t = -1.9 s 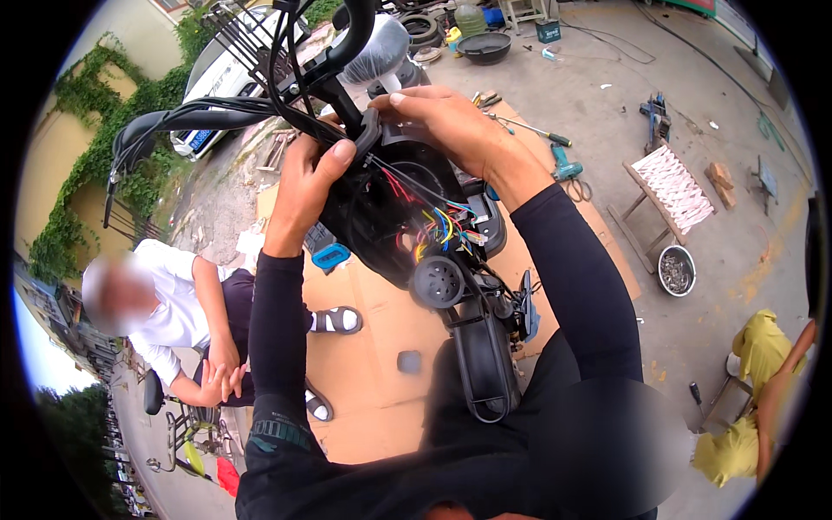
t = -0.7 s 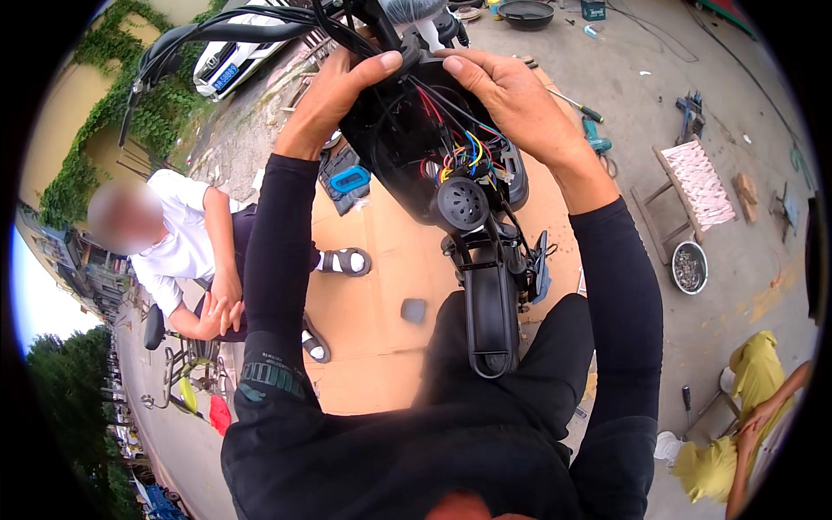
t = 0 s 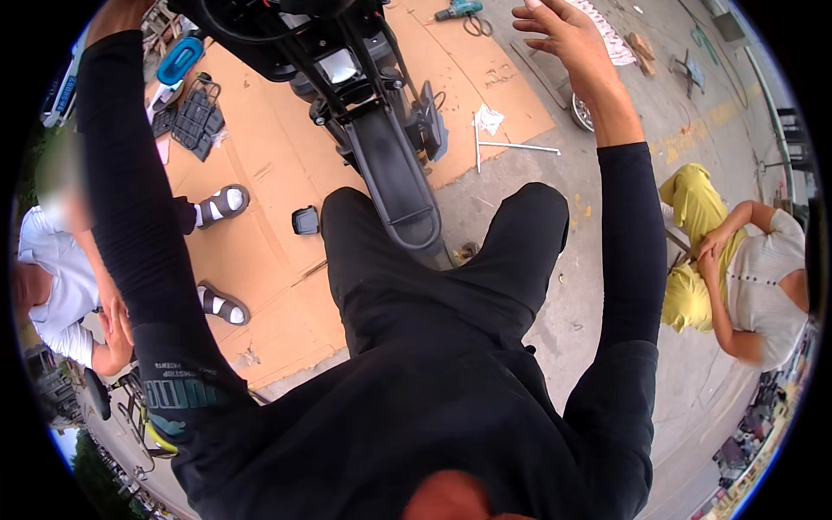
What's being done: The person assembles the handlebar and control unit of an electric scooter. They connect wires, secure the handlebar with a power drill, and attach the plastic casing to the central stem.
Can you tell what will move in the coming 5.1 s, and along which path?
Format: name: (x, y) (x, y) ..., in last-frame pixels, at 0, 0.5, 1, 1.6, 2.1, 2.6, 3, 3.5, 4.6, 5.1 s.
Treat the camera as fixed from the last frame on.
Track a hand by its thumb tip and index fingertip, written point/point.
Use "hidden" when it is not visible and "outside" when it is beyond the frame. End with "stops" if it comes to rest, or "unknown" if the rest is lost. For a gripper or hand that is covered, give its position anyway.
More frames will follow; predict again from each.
teal cordless drill: (462, 9) (462, 9) (462, 9) (462, 9) (462, 9) (458, 5) (459, 53) (477, 88) (229, 66) (299, 32)
black plastic stem casing with wires: (266, 19) hidden hidden outside (150, 45) outside (167, 14) outside outside outside
right hand: (550, 11)/(541, 8) (537, 251)/(539, 255) (531, 296)/(533, 295) (528, 74)/(528, 78) (471, 65)/(475, 56) (456, 24)/(451, 20) (450, 63)/(444, 63) (486, 102)/(482, 92) (319, 107)/(322, 86) (340, 77)/(347, 54)

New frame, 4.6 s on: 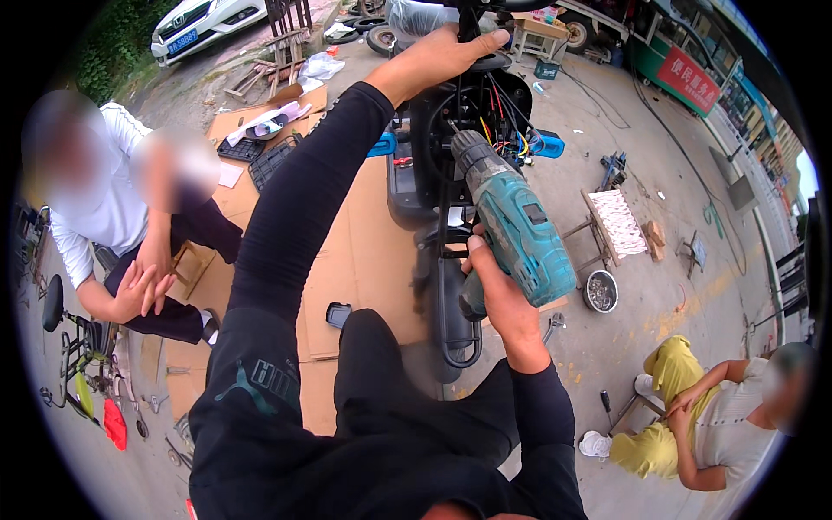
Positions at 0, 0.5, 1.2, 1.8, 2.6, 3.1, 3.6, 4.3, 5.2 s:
teal cordless drill: (516, 227) (533, 231) (510, 201) (515, 198) (502, 190) (503, 194) (542, 206) (593, 248) (544, 225)
black plastic stem casing with wires: (476, 110) (464, 115) (478, 119) (477, 119) (483, 118) (481, 116) (483, 122) (489, 130) (481, 123)
left hand: (507, 43)/(487, 37) (505, 42)/(479, 38) (514, 37)/(492, 59) (516, 34)/(489, 58) (518, 34)/(496, 42) (520, 33)/(503, 36) (523, 40)/(497, 55) (530, 61)/(507, 69) (490, 100)/(464, 46)
right hand: (473, 248)/(476, 235) (495, 237)/(492, 220) (478, 223)/(487, 207) (484, 212)/(491, 196) (492, 220)/(497, 201) (501, 221)/(501, 211) (508, 227)/(520, 214) (553, 263)/(575, 242) (503, 234)/(510, 220)

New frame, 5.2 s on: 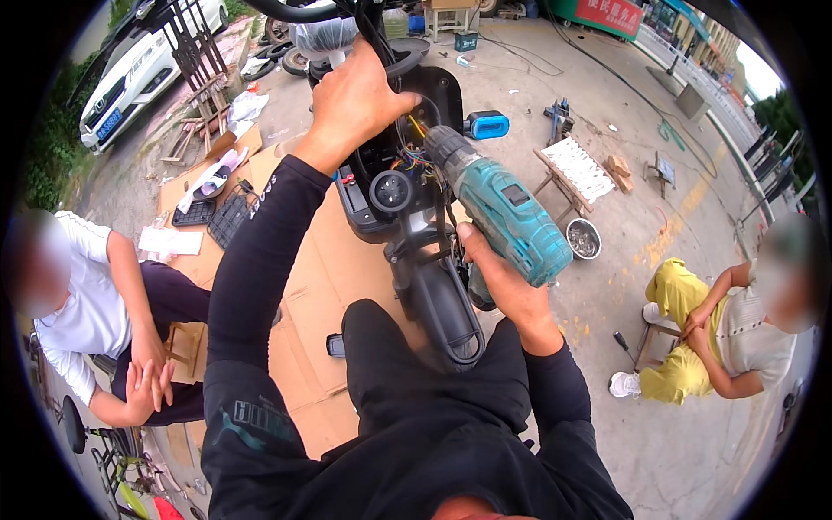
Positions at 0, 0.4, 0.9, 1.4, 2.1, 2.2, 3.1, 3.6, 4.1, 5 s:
teal cordless drill: (503, 212) (508, 185) (511, 181) (508, 180) (494, 177) (496, 181) (510, 173) (511, 171) (567, 257) (614, 276)
black plastic stem casing with wires: (410, 123) (412, 118) (415, 122) (412, 122) (410, 122) (412, 124) (415, 124) (414, 125) (420, 124) (376, 121)
left hand: (412, 98)/(369, 51) (411, 97)/(369, 53) (408, 96)/(368, 58) (405, 94)/(366, 57) (401, 92)/(370, 55) (403, 90)/(373, 52) (407, 91)/(372, 51) (396, 89)/(370, 51) (413, 98)/(374, 55) (383, 45)/(361, 63)
right hand: (465, 232)/(467, 215) (473, 203)/(476, 187) (478, 199)/(481, 187) (475, 207)/(481, 186) (503, 204)/(506, 185) (506, 203)/(508, 185) (508, 202)/(505, 174) (500, 208)/(506, 184) (564, 276)/(570, 270) (458, 88)/(452, 50)

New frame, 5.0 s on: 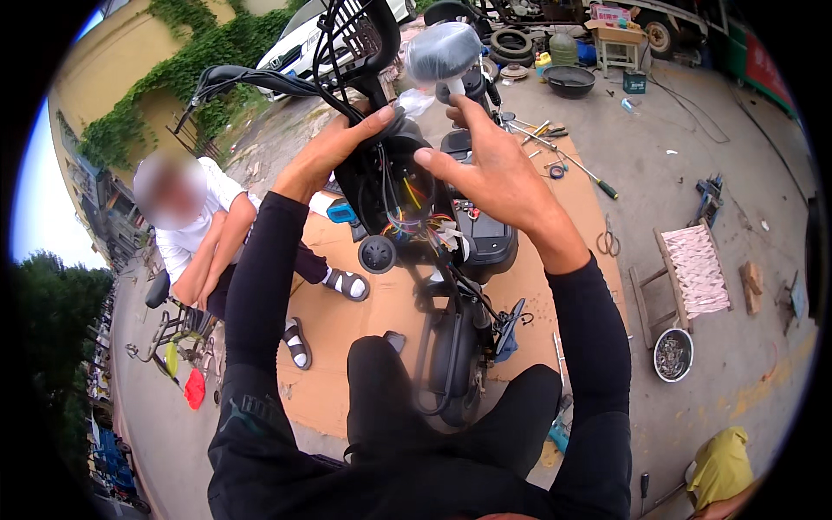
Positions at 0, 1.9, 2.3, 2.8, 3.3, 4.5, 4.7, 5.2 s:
teal cordless drill: (559, 435) (555, 432) (558, 422) (624, 408) (450, 297) (398, 278) (420, 273) (430, 268)
black plastic stem casing with wires: (390, 175) (351, 165) (402, 184) (409, 182) (395, 186) (406, 181) stops
left hand: (385, 106)/(396, 114) (327, 177)/(309, 145) (344, 169)/(335, 139) (414, 176)/(353, 129) (402, 190)/(372, 151) (411, 191)/(411, 166) (412, 188)/(407, 160) (417, 184)/(418, 166)
right hand: (439, 157)/(459, 106) (548, 432)/(559, 424) (552, 440)/(566, 427) (601, 412)/(618, 396) (456, 318)/(476, 292) (448, 295)/(457, 272) (455, 293)/(463, 268) (453, 290)/(466, 273)

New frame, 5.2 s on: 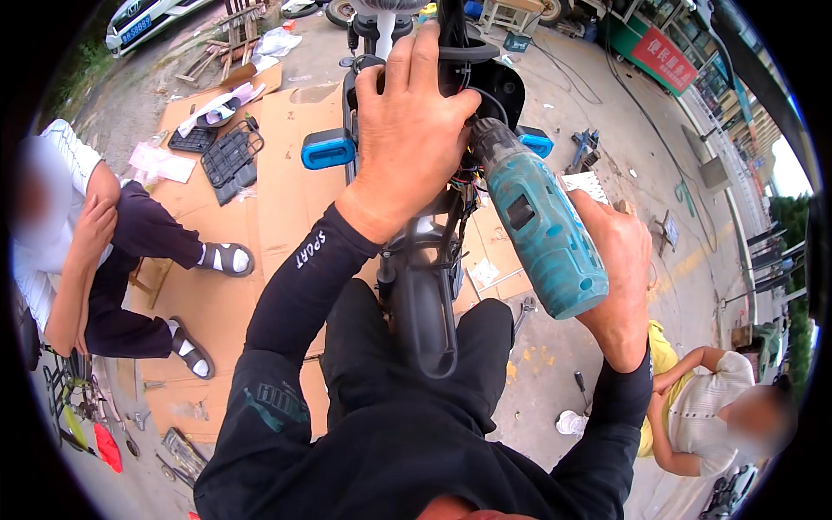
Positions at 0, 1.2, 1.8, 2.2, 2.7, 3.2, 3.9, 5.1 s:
teal cordless drill: (538, 221) (566, 212) (527, 233) (570, 244) (585, 267) (561, 291) (556, 295) (523, 211)
black plastic stem casing with wires: (458, 110) (454, 111) (458, 114) (460, 114) (448, 110) (439, 118) (444, 129) (460, 107)
left hand: (454, 121)/(474, 102) (482, 111)/(471, 104) (463, 123)/(473, 115) (472, 118)/(472, 112) (487, 117)/(481, 99) (474, 115)/(468, 95) (345, 166)/(340, 163) (432, 177)/(425, 131)
right hand: (550, 241)/(571, 224) (561, 230)/(570, 215) (536, 253)/(554, 215) (558, 261)/(568, 241) (558, 279)/(568, 269) (538, 297)/(548, 291) (516, 309)/(526, 286) (501, 240)/(509, 224)

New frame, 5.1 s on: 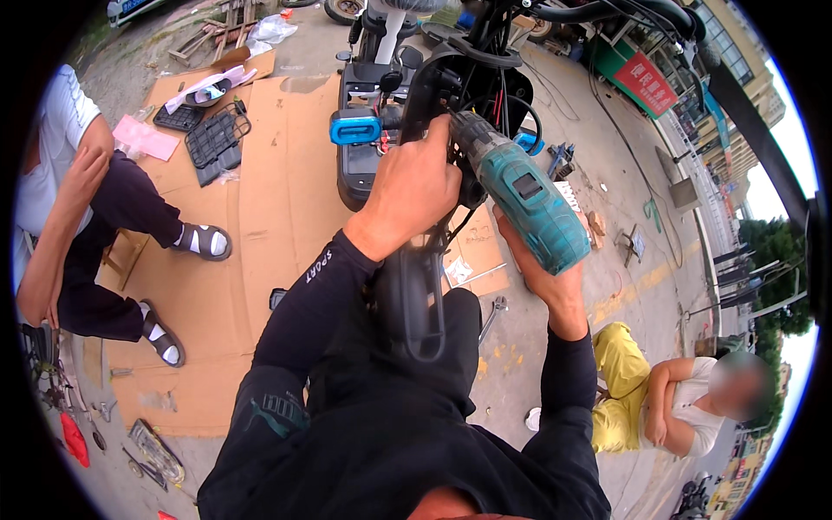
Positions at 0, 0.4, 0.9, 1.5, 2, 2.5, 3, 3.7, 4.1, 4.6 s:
teal cordless drill: (525, 198) (522, 196) (496, 201) (492, 200) (506, 207) (522, 220) (559, 253) (480, 388) stops
black plastic stem casing with wires: (468, 107) (465, 107) (467, 104) (465, 107) (458, 104) (451, 105) (439, 108) (436, 120) stops
left hand: (443, 163)/(441, 122) (443, 163)/(438, 118) (432, 165)/(439, 126) (411, 130)/(425, 111) (416, 124)/(425, 103) (417, 114)/(436, 102) (421, 108)/(425, 99) (266, 352)/(267, 355) (274, 315)/(277, 313) (273, 224)/(274, 215)
right hand: (504, 222)/(513, 208) (497, 222)/(507, 209) (508, 220)/(520, 186) (501, 224)/(518, 198) (490, 229)/(517, 198) (494, 226)/(514, 200) (519, 255)/(532, 233) (471, 402)/(485, 392) (463, 408)/(471, 399) (545, 270)/(550, 258)

